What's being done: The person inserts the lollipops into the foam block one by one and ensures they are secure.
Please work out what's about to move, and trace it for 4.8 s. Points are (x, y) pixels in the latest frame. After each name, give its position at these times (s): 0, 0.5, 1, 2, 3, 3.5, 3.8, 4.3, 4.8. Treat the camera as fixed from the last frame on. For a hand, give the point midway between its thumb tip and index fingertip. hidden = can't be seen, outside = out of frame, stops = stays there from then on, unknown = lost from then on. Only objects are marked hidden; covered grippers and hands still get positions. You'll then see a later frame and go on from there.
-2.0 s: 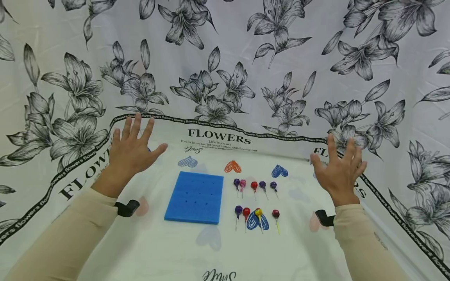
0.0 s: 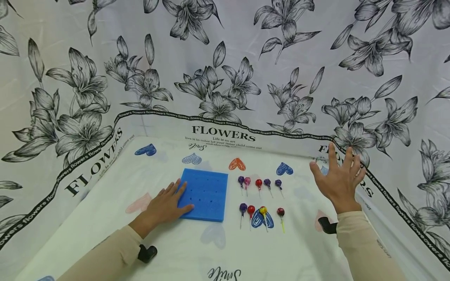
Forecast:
purple lollipop: (278, 183) (278, 183) (278, 183) (278, 183) (278, 183) (277, 184) (277, 184) (282, 167) (272, 149)

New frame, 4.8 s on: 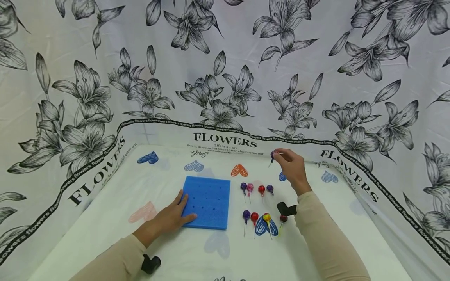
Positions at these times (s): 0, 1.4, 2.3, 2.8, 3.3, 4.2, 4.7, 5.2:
purple lollipop: (274, 155) (216, 154) (203, 172) (201, 177) stops
right hand: (270, 153) (213, 153) (197, 170) (195, 175) (193, 178) (198, 172) (213, 155) (242, 136)

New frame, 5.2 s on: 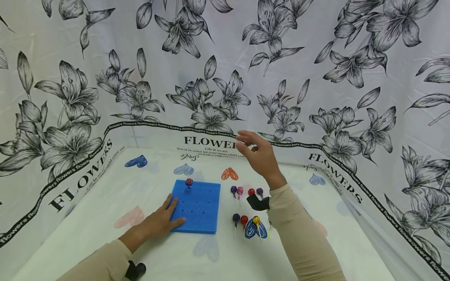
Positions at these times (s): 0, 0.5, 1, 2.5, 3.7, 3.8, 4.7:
purple lollipop: (259, 191) (259, 191) (259, 191) (259, 190) (259, 157) (257, 155) (238, 141)
right hand: (232, 139) (258, 144) (258, 164) (255, 188) (255, 156) (253, 153) (235, 140)

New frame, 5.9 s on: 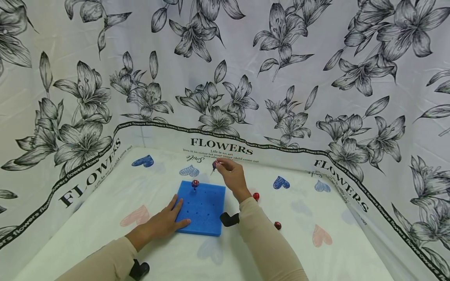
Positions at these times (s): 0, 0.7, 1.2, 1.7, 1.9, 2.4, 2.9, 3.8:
purple lollipop: (216, 165) (210, 179) (208, 182) stops
right hand: (211, 162) (204, 177) (203, 180) (201, 184) (202, 183) (210, 170) (223, 148) (252, 154)

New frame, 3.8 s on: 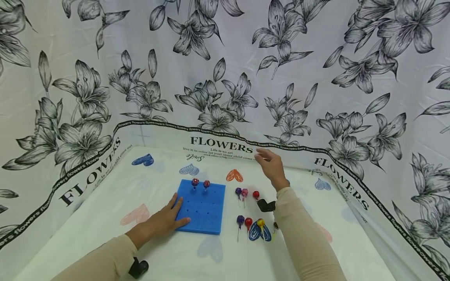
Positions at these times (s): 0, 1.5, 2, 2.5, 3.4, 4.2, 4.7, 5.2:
red lollipop: (256, 194) (256, 194) (256, 193) (261, 176) (254, 152) (228, 164) (221, 174) (217, 180)
right hand: (251, 153) (252, 192) (253, 191) (257, 173) (251, 150) (225, 162) (218, 173) (215, 178)

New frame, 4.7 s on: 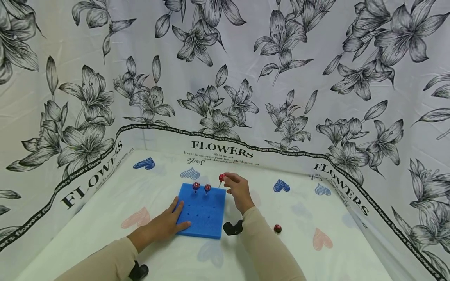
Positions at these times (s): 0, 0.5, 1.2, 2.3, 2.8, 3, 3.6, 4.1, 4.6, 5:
red lollipop: (222, 177) (219, 183) (218, 186) stops
pink lollipop: (245, 196) (245, 196) (245, 196) (245, 196) (245, 196) (245, 196) (245, 196) (246, 197) (248, 192) (256, 181)
right hand: (219, 176) (217, 181) (216, 185) (235, 165) (244, 172) (244, 178) (243, 190) (241, 195) (243, 192) (251, 178)

